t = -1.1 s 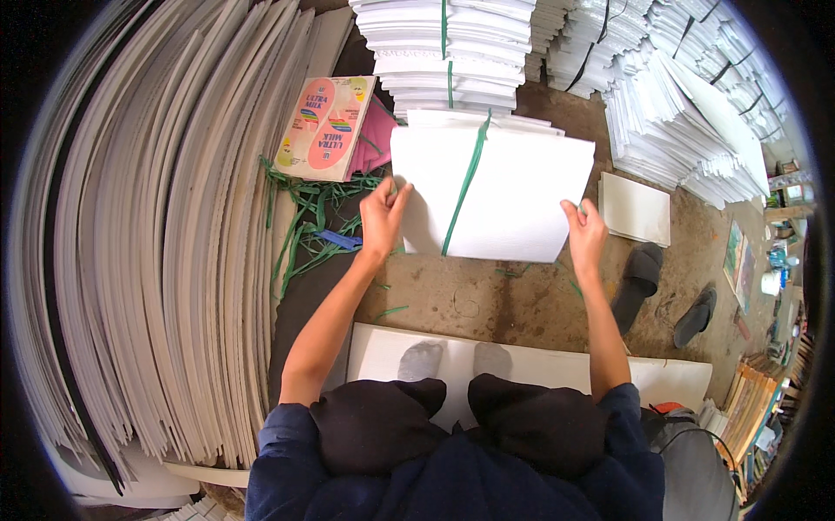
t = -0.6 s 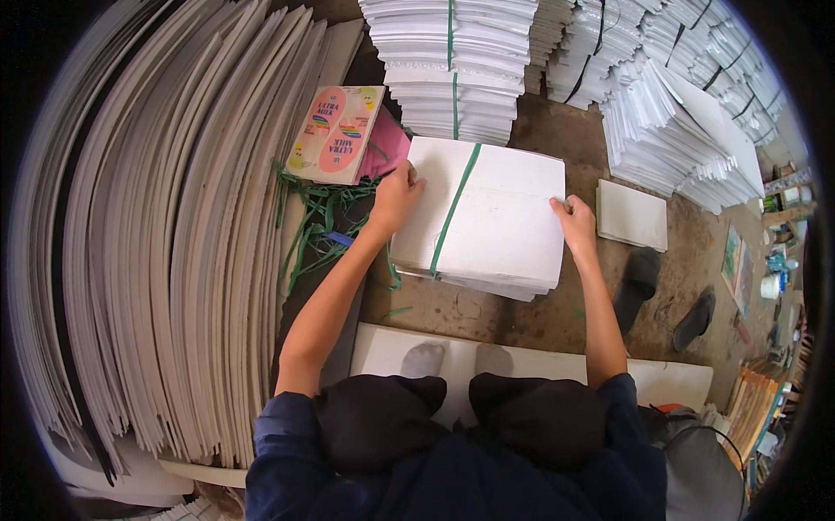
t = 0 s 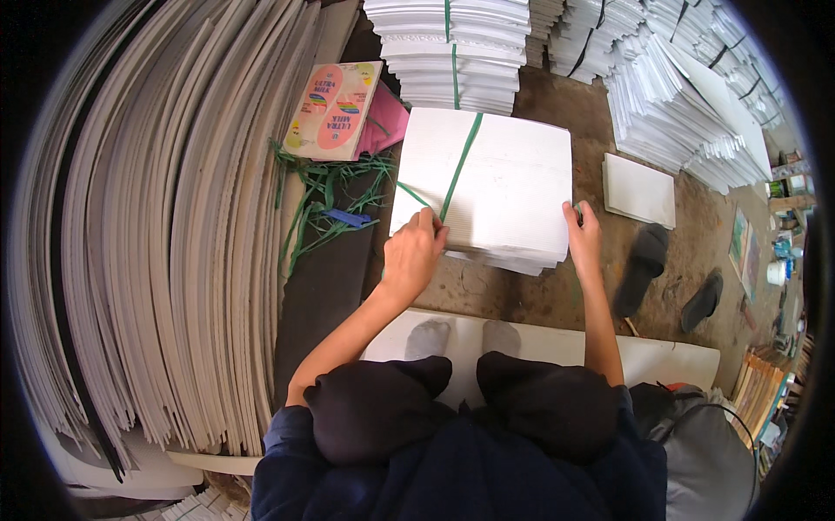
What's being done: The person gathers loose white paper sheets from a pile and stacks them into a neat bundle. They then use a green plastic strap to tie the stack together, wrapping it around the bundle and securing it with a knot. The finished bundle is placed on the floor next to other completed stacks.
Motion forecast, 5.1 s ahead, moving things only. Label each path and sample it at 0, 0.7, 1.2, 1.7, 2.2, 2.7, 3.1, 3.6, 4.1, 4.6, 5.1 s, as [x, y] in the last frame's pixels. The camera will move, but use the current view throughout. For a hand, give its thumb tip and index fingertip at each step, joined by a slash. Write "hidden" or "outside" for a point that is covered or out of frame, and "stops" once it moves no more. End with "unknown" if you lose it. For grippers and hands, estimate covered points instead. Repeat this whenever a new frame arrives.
loose green plastic strap: [577, 289] [577, 289] [573, 253] hidden hidden hidden [579, 212] [591, 215] [581, 214] [586, 204] [592, 192]
left hand: [448, 232]/[432, 228] [451, 235]/[442, 234] [400, 183]/[403, 192] [406, 191]/[427, 194] [401, 178]/[431, 187] [405, 157]/[421, 164] [367, 152]/[388, 152] [347, 163]/[339, 159] [394, 214]/[392, 205] stops
right hand: [565, 206]/[574, 214] [568, 210]/[570, 217] [592, 219]/[580, 227] [560, 216]/[542, 223] [571, 201]/[547, 202] [582, 185]/[554, 186] [603, 191]/[585, 184] [629, 205]/[626, 198] [547, 250]/[549, 237] [544, 233]/[547, 221] [612, 206]/[607, 201]

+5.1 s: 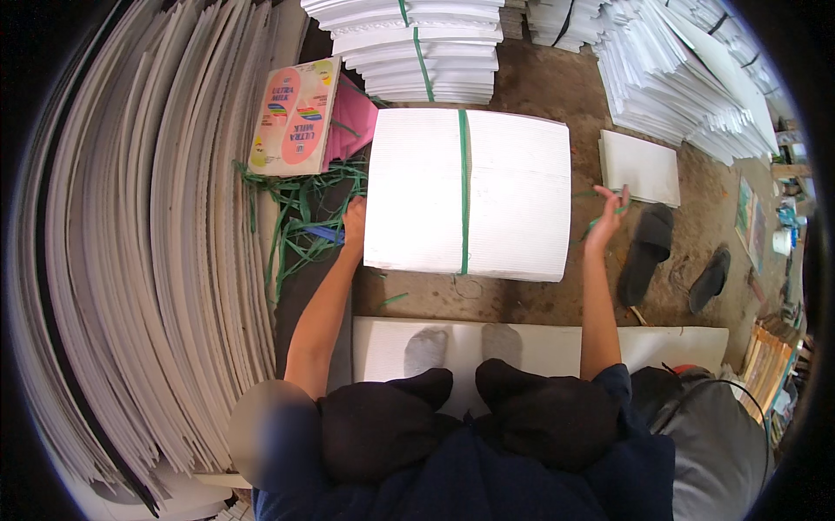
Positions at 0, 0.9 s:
loose green plastic strap: [594, 197] [586, 238]
left hand: [379, 210]/[374, 208] [342, 196]/[340, 200]
right hand: [614, 195]/[609, 188] [593, 208]/[586, 218]

